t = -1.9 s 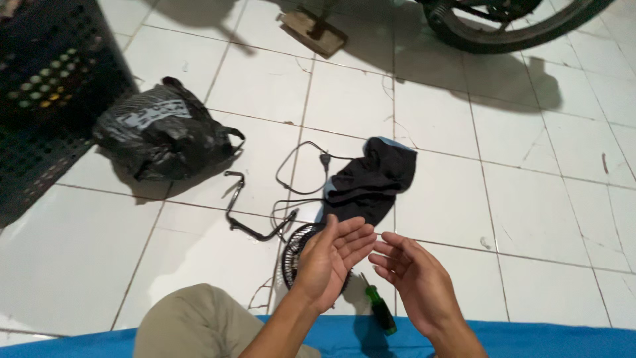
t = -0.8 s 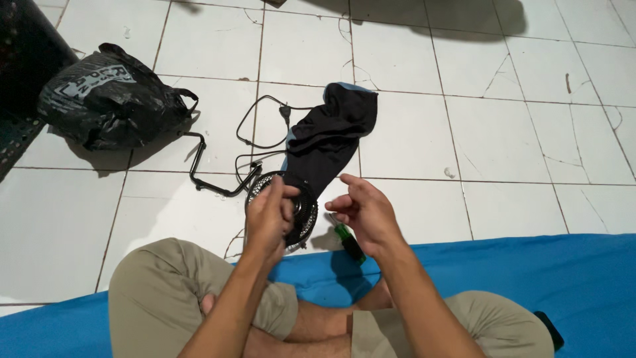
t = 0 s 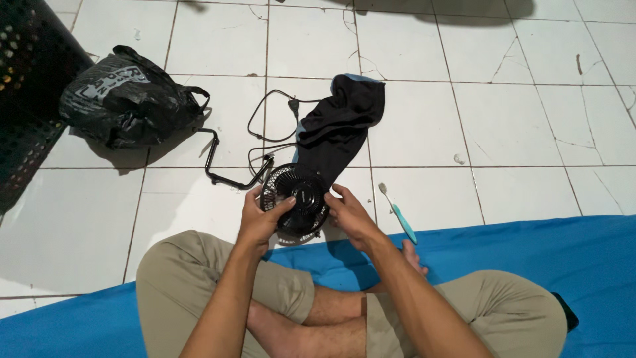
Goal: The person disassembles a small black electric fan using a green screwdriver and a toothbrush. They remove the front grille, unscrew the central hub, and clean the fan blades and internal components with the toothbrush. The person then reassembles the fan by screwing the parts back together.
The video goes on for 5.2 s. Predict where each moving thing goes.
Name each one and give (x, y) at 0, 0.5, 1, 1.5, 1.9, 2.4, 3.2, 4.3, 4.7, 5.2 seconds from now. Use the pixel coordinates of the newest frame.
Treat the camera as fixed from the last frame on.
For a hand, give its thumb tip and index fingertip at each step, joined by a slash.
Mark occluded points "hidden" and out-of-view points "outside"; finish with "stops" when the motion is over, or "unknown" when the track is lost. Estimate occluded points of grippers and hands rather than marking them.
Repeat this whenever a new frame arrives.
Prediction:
small black fan body: (294, 202) (298, 209) (298, 204) (280, 190) (259, 183) (258, 185) (279, 196) (297, 198) (305, 203) (297, 195)
round black front fan grille: (298, 199) (299, 209) (299, 200) (282, 184) (260, 180) (259, 183) (281, 199) (301, 202) (309, 206) (308, 197)
black and blue cloth: (340, 123) (340, 123) (340, 123) (340, 123) (340, 123) (331, 136) (414, 108) (402, 105) stops
green-handled screwdriver: (350, 232) (350, 232) (350, 232) (350, 232) (350, 232) (350, 232) (350, 232) (342, 209) (338, 198) (322, 189)
left hand: (293, 201)/(268, 186) (296, 214)/(276, 197) (284, 201)/(284, 190) (271, 193)/(261, 181) (254, 192)/(250, 179) (252, 194)/(244, 180) (274, 202)/(257, 180) (293, 213)/(267, 190) (305, 219)/(279, 190) (303, 216)/(282, 173)
right hand: (327, 197)/(332, 188) (321, 206)/(327, 180) (317, 196)/(320, 184) (354, 181)/(353, 173) (411, 203)/(410, 193) (314, 202)/(310, 172) (417, 142)/(431, 129) (349, 207)/(346, 200) (324, 203)/(333, 187) (327, 202)/(335, 187)

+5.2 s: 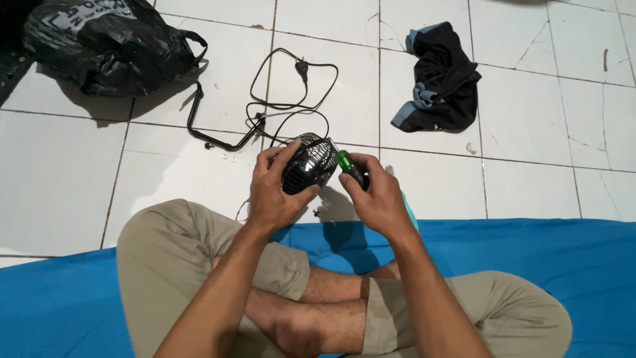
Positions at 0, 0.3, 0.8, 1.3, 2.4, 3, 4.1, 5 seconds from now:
small black fan body: (306, 165) (306, 164) (308, 164) (306, 167) (304, 165) (308, 164) (307, 166) (292, 166)
green-handled screwdriver: (349, 167) (336, 179) (334, 178) (342, 190) (338, 177) (338, 181) (341, 174) (371, 186)
left hand: (316, 190)/(298, 142) (317, 186)/(301, 145) (315, 188)/(302, 146) (314, 189)/(310, 150) (316, 190)/(309, 150) (317, 192)/(317, 153) (315, 196)/(317, 155) (308, 171)/(271, 139)
right hand: (344, 178)/(352, 162) (338, 184)/(336, 174) (339, 185)/(336, 174) (354, 175)/(330, 184) (336, 187)/(343, 164) (331, 187)/(338, 165) (327, 167)/(334, 164) (358, 187)/(366, 189)

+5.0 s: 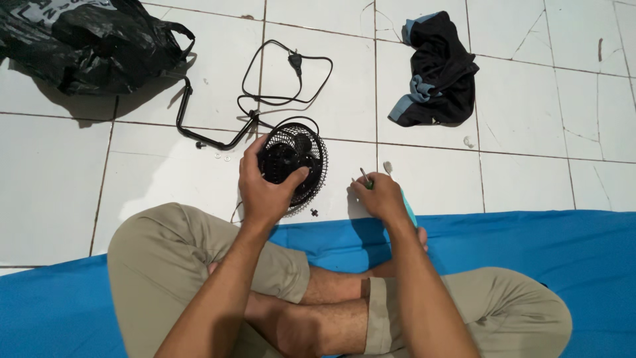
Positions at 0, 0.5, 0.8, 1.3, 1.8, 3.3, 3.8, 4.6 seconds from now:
small black fan body: (288, 164) (285, 162) (295, 157) (316, 167) (320, 170) (295, 159) (299, 160) (304, 160)
round black front fan grille: (304, 170) (286, 153) (295, 151) (317, 170) (321, 177) (310, 166) (313, 167) (318, 167)
green-handled screwdriver: (368, 183) (347, 207) (348, 192) (371, 181) (374, 183) (350, 176) (335, 189) (349, 202)
left hand: (304, 170)/(266, 136) (270, 148)/(251, 140) (278, 154)/(260, 142) (298, 177)/(295, 155) (301, 188)/(301, 157) (314, 183)/(273, 141) (312, 181)/(276, 141) (318, 184)/(286, 144)
right hand: (353, 184)/(361, 186) (322, 181)/(322, 173) (319, 182)/(336, 157) (351, 167)/(354, 143) (344, 188)/(352, 156) (342, 186)/(344, 155) (324, 190)/(323, 173) (352, 176)/(324, 187)

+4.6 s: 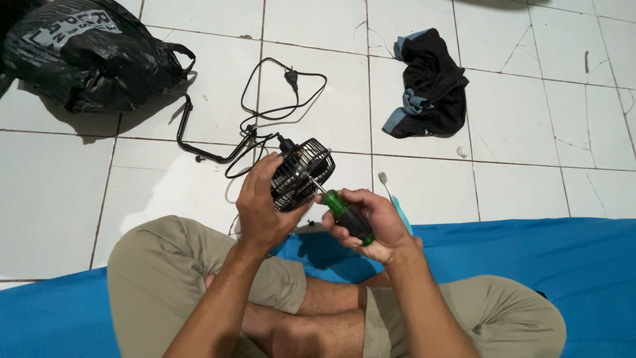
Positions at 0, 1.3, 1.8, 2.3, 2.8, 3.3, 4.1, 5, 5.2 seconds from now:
small black fan body: (298, 173) (297, 170) (304, 174) (304, 174) (300, 172) (288, 175) (301, 185) (297, 190) (294, 191)
round black front fan grille: (312, 180) (310, 176) (317, 180) (316, 179) (312, 178) (309, 177) (311, 188) (377, 166) (370, 173)
green-handled screwdriver: (344, 214) (339, 198) (340, 199) (338, 200) (394, 218) (377, 203) (380, 226) hidden hidden
left hand: (313, 196)/(280, 157) (305, 193)/(281, 156) (311, 197)/(291, 161) (310, 196)/(290, 161) (306, 197)/(284, 158) (308, 183)/(267, 153) (311, 192)/(286, 168) (265, 166)/(267, 160) (269, 168)/(267, 164)
right hand: (346, 188)/(319, 199) (330, 206)/(341, 188) (328, 201)/(334, 181) (326, 194)/(329, 175) (392, 170)/(388, 168) (364, 202)/(371, 197) (292, 232)/(333, 157) (426, 175)/(355, 158) (426, 172)/(340, 165)

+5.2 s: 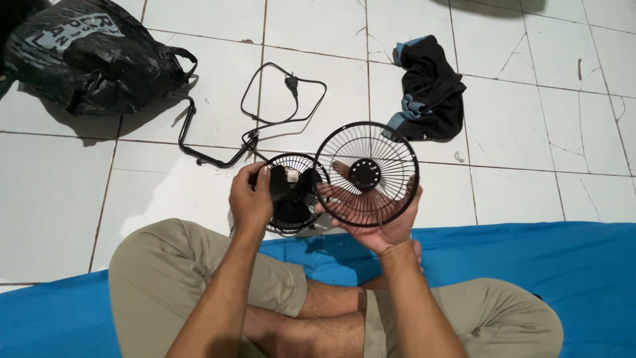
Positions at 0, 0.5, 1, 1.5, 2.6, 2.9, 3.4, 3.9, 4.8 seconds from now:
round black front fan grille: (366, 174) (356, 190) (342, 195) (328, 202) (336, 202) (337, 200) (339, 202) (333, 199) (292, 163)
left hand: (265, 169)/(264, 165) (259, 165)/(259, 168) (274, 168)/(278, 163) (284, 173)/(287, 176) (281, 173)/(281, 179) (282, 173)/(283, 178) (284, 175)/(286, 182) (279, 173)/(280, 173) (253, 166)/(272, 153)
right hand: (420, 172)/(336, 166) (409, 176)/(320, 183) (391, 174)/(309, 195) (375, 177)/(303, 205) (386, 181)/(316, 210) (388, 182)/(321, 213) (388, 183)/(326, 216) (382, 179)/(316, 201) (394, 207)/(397, 199)

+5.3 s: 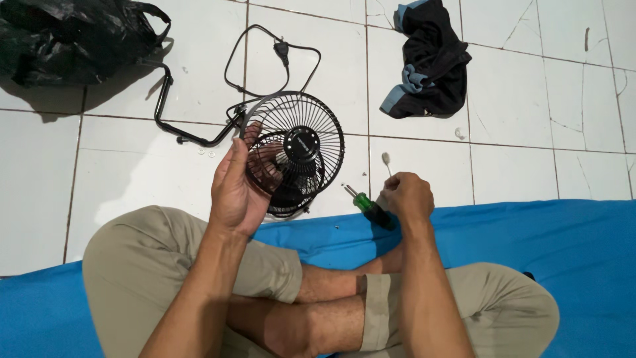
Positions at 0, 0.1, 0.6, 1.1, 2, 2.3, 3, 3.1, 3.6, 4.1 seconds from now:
round black front fan grille: (294, 145) (293, 144) (292, 141) (303, 163) (328, 212) (327, 213) (331, 219) (332, 221) (336, 220) (332, 207)
left hand: (237, 139)/(261, 127) (236, 138)/(260, 126) (234, 141)/(261, 127) (241, 141)/(279, 131) (334, 214)/(315, 198) (340, 221)/(321, 202) (343, 230)/(324, 209) (343, 229)/(325, 210) (340, 214)/(331, 204) (301, 171)/(309, 183)
right hand: (384, 192)/(388, 185) (384, 191)/(388, 184) (379, 176)/(385, 175) (373, 157)/(374, 150) (342, 190)/(344, 181) (342, 193)/(341, 186) (340, 196)/(341, 192) (338, 196)/(342, 184) (369, 175)/(366, 164) (380, 208)/(382, 196)

